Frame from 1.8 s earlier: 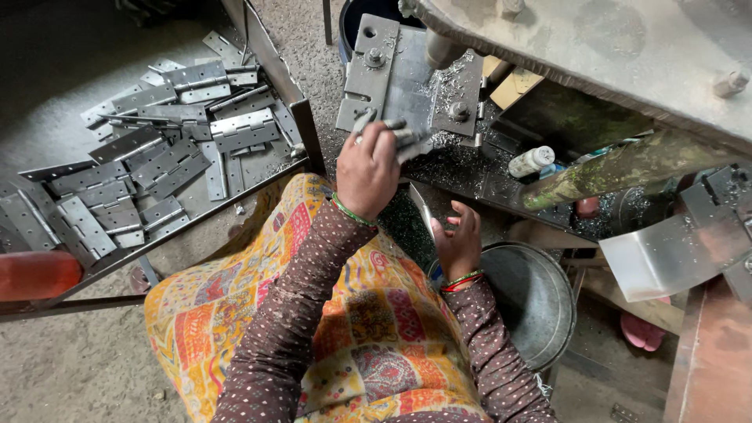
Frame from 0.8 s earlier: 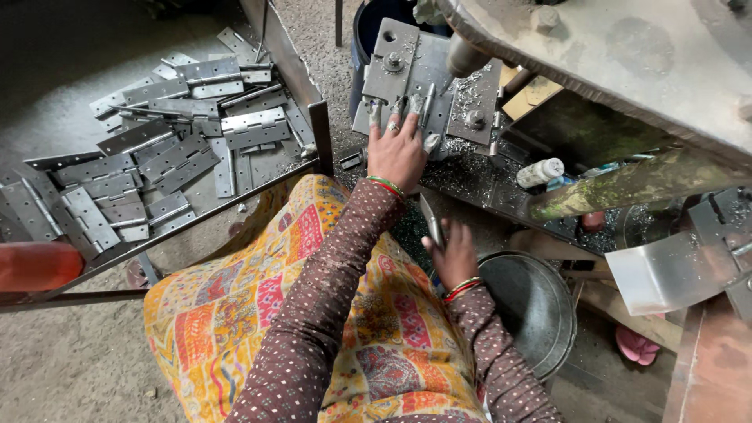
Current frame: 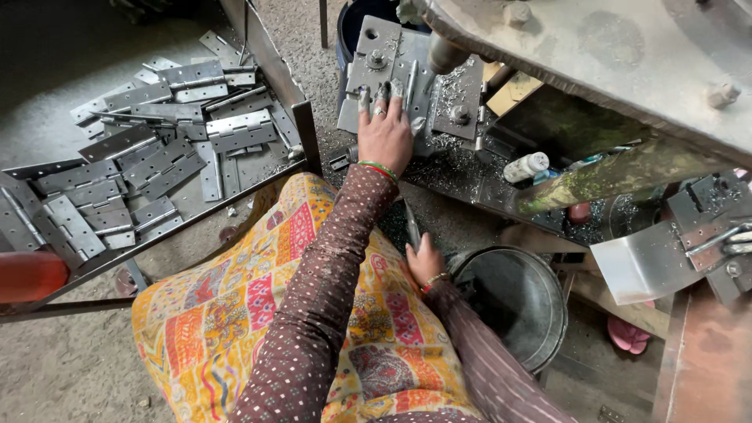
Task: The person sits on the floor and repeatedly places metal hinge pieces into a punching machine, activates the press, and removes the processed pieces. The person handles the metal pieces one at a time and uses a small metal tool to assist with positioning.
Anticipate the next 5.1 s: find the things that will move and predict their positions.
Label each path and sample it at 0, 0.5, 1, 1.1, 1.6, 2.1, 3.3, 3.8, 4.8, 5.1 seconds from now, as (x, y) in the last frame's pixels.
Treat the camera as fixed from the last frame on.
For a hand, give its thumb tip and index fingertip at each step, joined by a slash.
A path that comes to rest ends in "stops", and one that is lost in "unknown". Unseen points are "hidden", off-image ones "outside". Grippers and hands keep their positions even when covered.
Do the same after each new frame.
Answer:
steel butt hinge: (411, 92) (415, 79) (415, 81) (414, 70) (411, 54) stops
steel butt hinge: (241, 130) (241, 130) (241, 130) (241, 130) (241, 130) (241, 130) (229, 141) (287, 90) (298, 119) (372, 122)
metal press lever handle: (412, 227) (421, 218) (419, 226) (420, 217) (419, 222) (428, 215) (417, 206) (423, 212) (424, 218) (421, 213)
left hand: (403, 122)/(399, 114) (405, 122)/(404, 114) (400, 126)/(403, 119) (398, 113)/(399, 110) (400, 139)/(402, 131) (243, 165)/(228, 138) (214, 149)/(211, 148) (258, 98)/(260, 87) (273, 111)/(273, 112) (343, 131)/(337, 113)
right hand: (407, 241)/(423, 237) (416, 247)/(436, 243) (415, 248)/(428, 245) (414, 246)/(430, 244) (408, 241)/(418, 234) (435, 217)/(443, 204) (426, 224)/(432, 213) (426, 226)/(434, 216) stops

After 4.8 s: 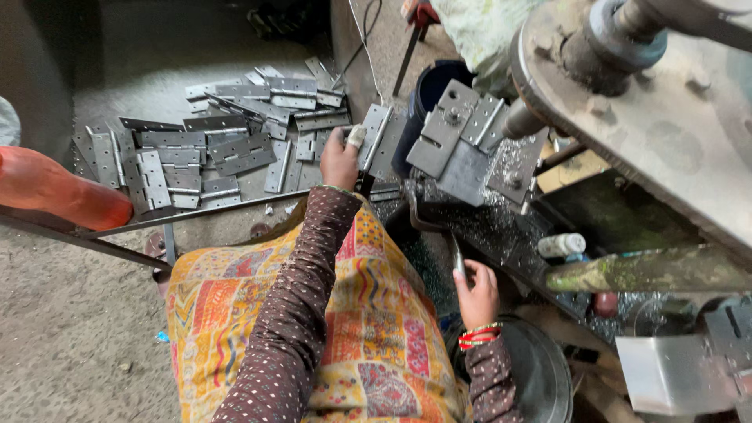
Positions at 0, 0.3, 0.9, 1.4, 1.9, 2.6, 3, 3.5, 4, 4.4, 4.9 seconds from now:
steel butt hinge: (376, 140) (440, 161) (471, 161) (475, 158) (475, 140) (477, 144) (485, 132) (487, 120) (480, 132) (466, 185) (435, 155)
metal press lever handle: (458, 258) (457, 253) (456, 255) (440, 268) (441, 260) (437, 267) (438, 268) (445, 263) (448, 253) stops
left hand: (360, 127)/(358, 127) (414, 160)/(413, 143) (461, 200)/(458, 171) (456, 189)/(458, 170) (457, 173)/(460, 158) (455, 178)/(456, 165) (467, 168)/(469, 155) (467, 154)/(468, 147) (459, 167)/(456, 165) (452, 197)/(456, 191) (453, 171)/(457, 154)
right hand: (456, 268)/(467, 260) (456, 270)/(469, 262) (455, 274)/(470, 264) (432, 281)/(447, 281) (427, 280)/(442, 281) (428, 281)/(444, 278) (429, 278)/(444, 278) (434, 281)/(452, 283) (449, 274)/(467, 270) (461, 264)/(476, 258) (458, 267)/(472, 261)

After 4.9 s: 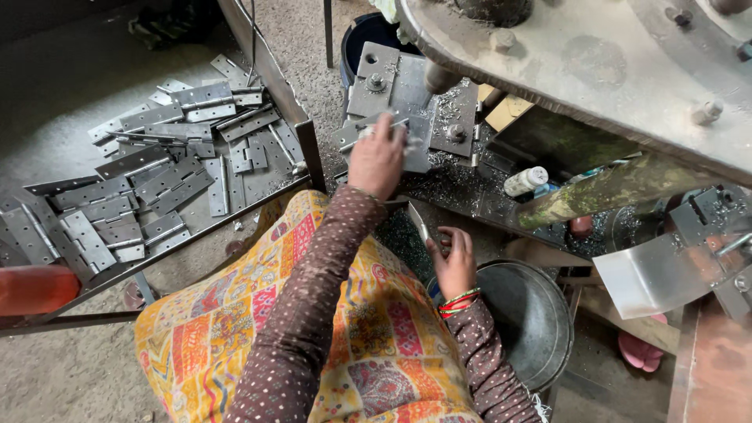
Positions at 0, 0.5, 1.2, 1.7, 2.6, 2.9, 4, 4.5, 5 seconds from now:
steel butt hinge: (374, 132) (410, 133) (413, 130) (409, 135) (411, 110) (410, 118) (418, 106) (418, 85) (414, 83)
metal press lever handle: (419, 226) (421, 224) (425, 229) (421, 236) (418, 238) (413, 243) (413, 245) (418, 240) (421, 236)
left hand: (396, 144)/(395, 125) (412, 169)/(404, 139) (403, 167)/(399, 147) (399, 166)/(396, 151) (403, 143)/(401, 130) (398, 158)/(398, 140) (405, 153)/(406, 142) (404, 126)/(405, 115) (404, 121)/(404, 116)
right hand: (429, 239)/(442, 229) (429, 242)/(442, 231) (421, 256)/(438, 251) (416, 254)/(432, 251) (413, 255)/(426, 255) (408, 258)/(422, 256) (406, 258)/(420, 254) (413, 255)/(424, 255) (415, 256)/(431, 255)

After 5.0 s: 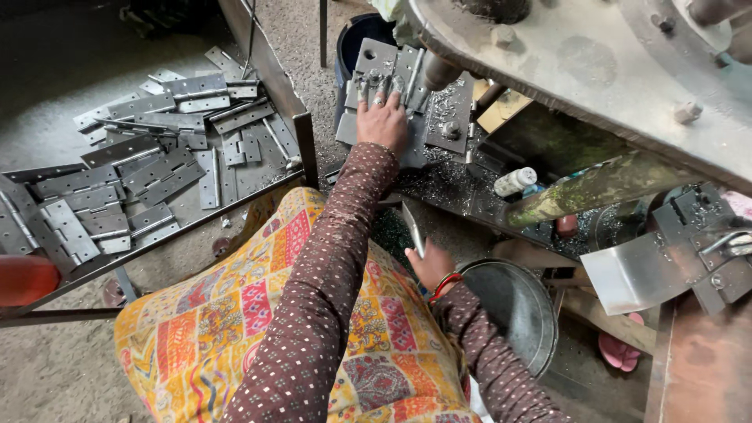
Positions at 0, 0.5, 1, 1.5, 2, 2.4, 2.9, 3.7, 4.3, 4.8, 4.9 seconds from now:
steel butt hinge: (165, 177) (165, 177) (165, 177) (165, 177) (168, 166) (162, 189) (339, 119) (398, 142) (409, 123) (408, 109) (408, 109)
metal press lever handle: (414, 230) (417, 225) (407, 237) (428, 221) (434, 227) (421, 217) (419, 223) (419, 225) (407, 237) (416, 229) (408, 238)
left hand: (401, 115)/(400, 110) (396, 121)/(396, 116) (399, 119)/(397, 119) (271, 186)/(264, 162) (159, 185)/(133, 149) (151, 190)/(151, 182) (341, 150)/(343, 131) (407, 181)/(381, 148) (402, 158)/(395, 140) (397, 144)/(395, 132) (396, 142)/(396, 126)
right hand: (408, 251)/(423, 250) (409, 248)/(425, 249) (399, 251)/(412, 251) (441, 222)/(447, 218) (443, 223)/(445, 219) (431, 221)/(435, 216) (425, 236)/(434, 228) (421, 239)/(433, 229) (403, 255)/(417, 250) (412, 257)/(430, 258) (403, 253)/(415, 256)

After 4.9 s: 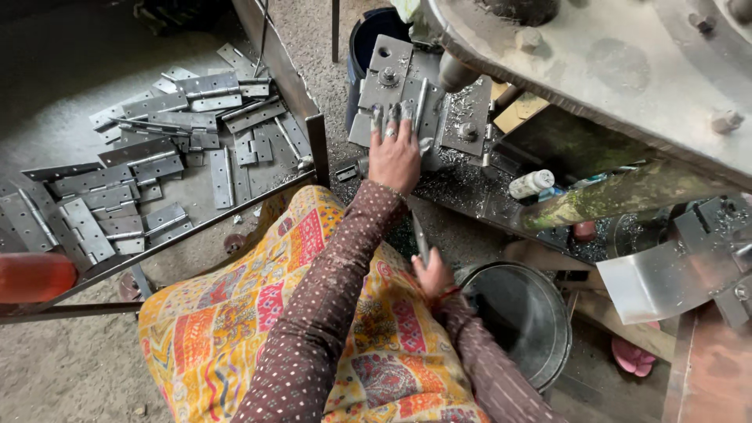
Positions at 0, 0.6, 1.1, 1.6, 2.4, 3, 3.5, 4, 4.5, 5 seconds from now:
steel butt hinge: (421, 108) (430, 95) (431, 84) (425, 84) (402, 130) (397, 141) (408, 141) (375, 128) (380, 137) (417, 122)
metal press lever handle: (419, 239) (422, 240) (431, 229) (424, 238) (429, 228) stops
left hand: (408, 142)/(408, 125) (420, 133)/(418, 121) (413, 123)/(413, 118) (413, 123)/(414, 112) (417, 146)/(416, 140) (393, 138)/(387, 115) (401, 186)/(416, 154) (414, 139)/(418, 122) (364, 159)/(352, 127) (423, 163)/(409, 144)
right hand: (414, 253)/(426, 256) (419, 256)/(432, 253) (423, 257)/(439, 260) (421, 259)/(435, 253) (436, 242)/(448, 230) stops

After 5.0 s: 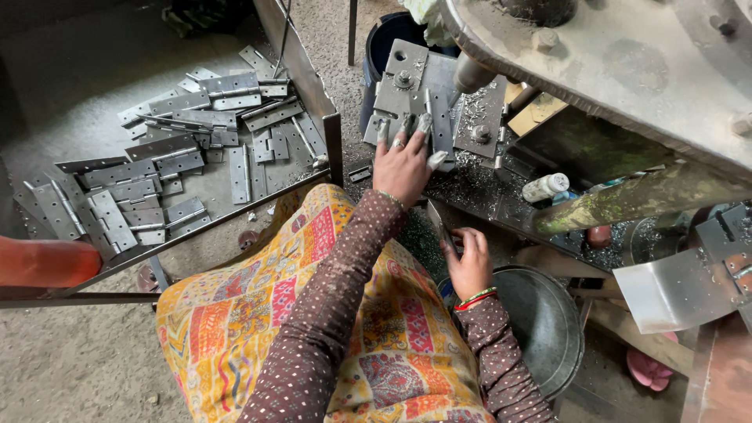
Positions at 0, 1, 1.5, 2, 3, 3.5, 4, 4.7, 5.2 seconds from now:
steel butt hinge: (430, 120) (435, 132) (437, 127) (430, 110) (444, 97) (441, 72) (445, 78) stops
steel butt hinge: (180, 163) (180, 163) (180, 163) (180, 163) (180, 163) (180, 163) (180, 163) (191, 168) (388, 117)
metal press lever handle: (438, 226) (432, 239) (428, 238) (426, 240) (435, 237) (428, 234) (439, 225) (447, 224) (444, 230)
left hand: (435, 160)/(422, 142) (424, 169)/(421, 154) (422, 168)/(419, 152) (420, 144)/(419, 133) (427, 142)/(428, 130) (423, 137)/(427, 132) (238, 170)/(231, 138) (182, 165)/(186, 158) (368, 131)/(366, 96)
right hand: (444, 243)/(456, 232) (425, 256)/(444, 244) (419, 254)/(433, 250) (422, 255)/(439, 247) (430, 255)/(447, 245) (421, 253)/(433, 251) (429, 252)/(443, 246) (436, 247)/(449, 246) (434, 253)/(451, 250)

